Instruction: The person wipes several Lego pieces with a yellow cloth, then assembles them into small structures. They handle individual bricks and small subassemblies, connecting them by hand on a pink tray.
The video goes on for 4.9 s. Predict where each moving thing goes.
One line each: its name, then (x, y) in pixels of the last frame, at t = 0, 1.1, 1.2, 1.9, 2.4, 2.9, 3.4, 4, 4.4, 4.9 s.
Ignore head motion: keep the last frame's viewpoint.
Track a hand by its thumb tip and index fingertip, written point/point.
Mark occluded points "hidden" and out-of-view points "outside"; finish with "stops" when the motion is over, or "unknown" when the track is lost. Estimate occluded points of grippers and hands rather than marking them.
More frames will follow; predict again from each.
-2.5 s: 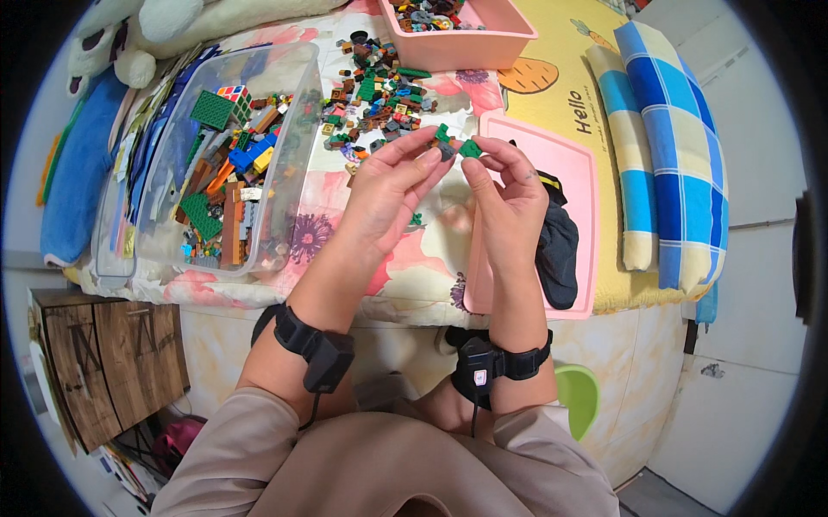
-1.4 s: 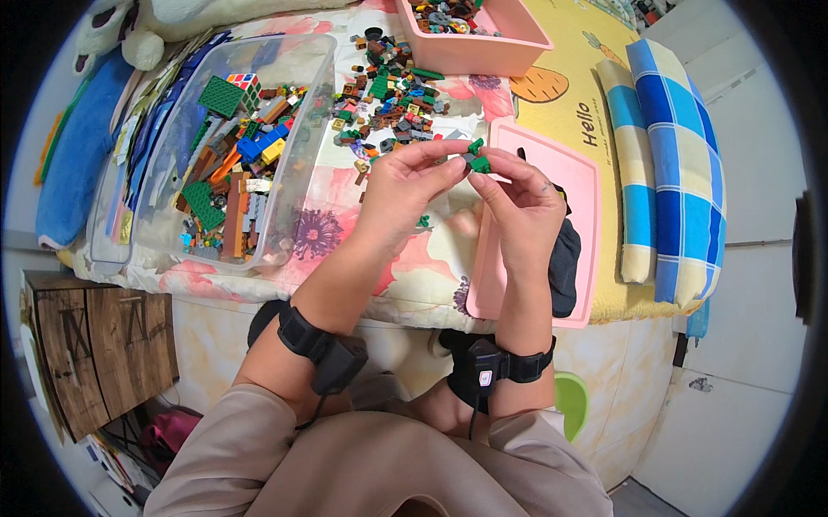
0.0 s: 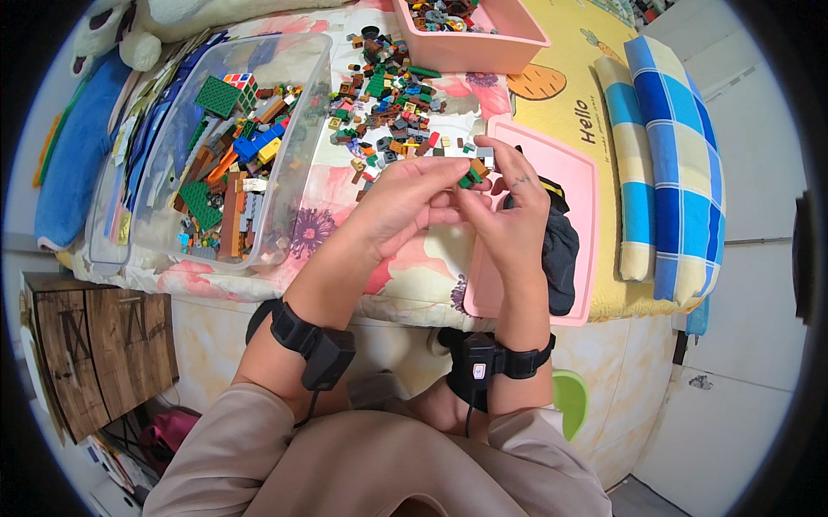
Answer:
small green, orange and gray Lego assembly: (479, 167) (473, 171) (473, 172) (475, 171) (473, 170) (472, 164) (390, 102) (381, 113) (380, 120) (424, 137)
small green Lego brick: (466, 182) (457, 189) (457, 189) (464, 191) (462, 190) (466, 187) (403, 117) (394, 104) (392, 99) (438, 129)
brown Lego plate: hidden hidden hidden hidden hidden hidden (391, 197) (391, 197) (416, 177) (472, 143)
left hand: (457, 161)/(473, 171) (450, 167)/(469, 175) (450, 167)/(470, 176) (455, 169)/(475, 179) (453, 169)/(471, 179) (449, 148)/(469, 163) (376, 101)/(392, 102) (370, 109)/(372, 105) (367, 107)/(379, 108) (431, 143)/(436, 110)
right hand: (465, 186)/(483, 135) (494, 175)/(493, 155) (494, 175)/(493, 155) (462, 193)/(486, 144) (458, 193)/(484, 150) (459, 198)/(481, 132) (456, 188)/(459, 163) (401, 213)/(397, 180) (410, 179)/(423, 170) (495, 144)/(473, 133)

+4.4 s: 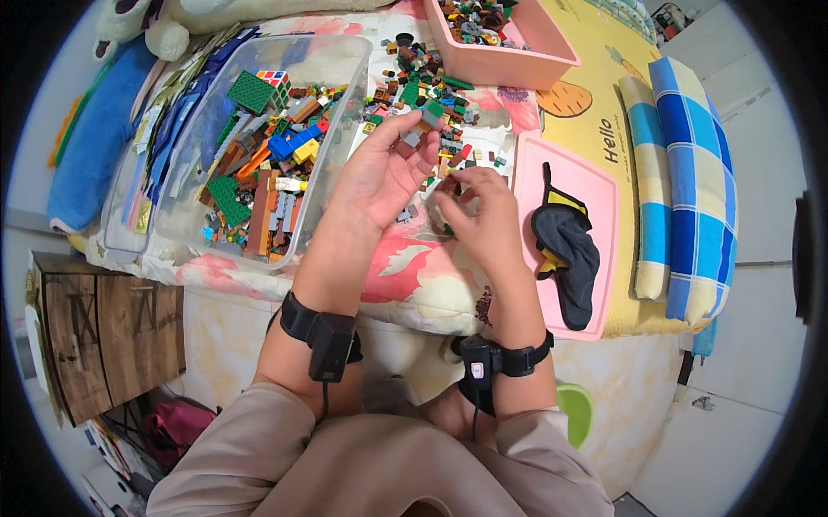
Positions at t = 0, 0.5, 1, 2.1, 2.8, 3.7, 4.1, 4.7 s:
small green, orange and gray Lego assembly: (419, 129) (461, 149) (487, 172) (494, 179) (490, 178) (491, 178) (494, 185) (475, 167)
small green Lego brick: (432, 110) (474, 142) (498, 164) (502, 173) (499, 171) (501, 172) (491, 173) (472, 153)
brown Lego plate: (448, 187) (505, 158) (524, 158) (505, 161) (505, 161) (506, 162) (493, 164) (468, 143)
left hand: (407, 115)/(417, 117) (468, 156)/(473, 123) (497, 183)/(492, 150) (498, 190)/(491, 156) (495, 186)/(485, 153) (496, 188)/(487, 159) (496, 188)/(493, 157) (483, 161)/(467, 140)
right hand: (443, 190)/(455, 181) (528, 161)/(507, 149) (538, 169)/(528, 153) (520, 173)/(509, 154) (486, 215)/(510, 151) (484, 203)/(509, 153) (474, 209)/(505, 146) (478, 194)/(493, 181)

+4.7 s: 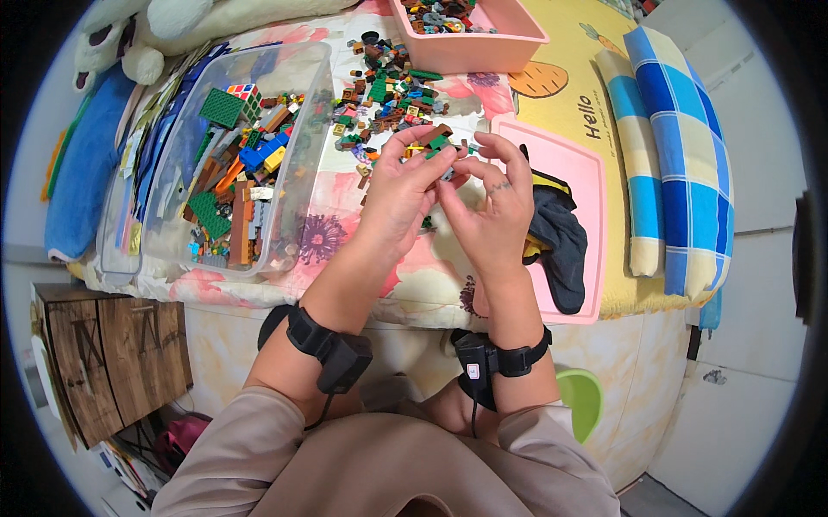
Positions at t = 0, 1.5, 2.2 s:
small green, orange and gray Lego assembly: (442, 156) (449, 162) (448, 173)
left hand: (450, 149)/(434, 130) (436, 136)/(426, 130) (448, 143)/(446, 126)

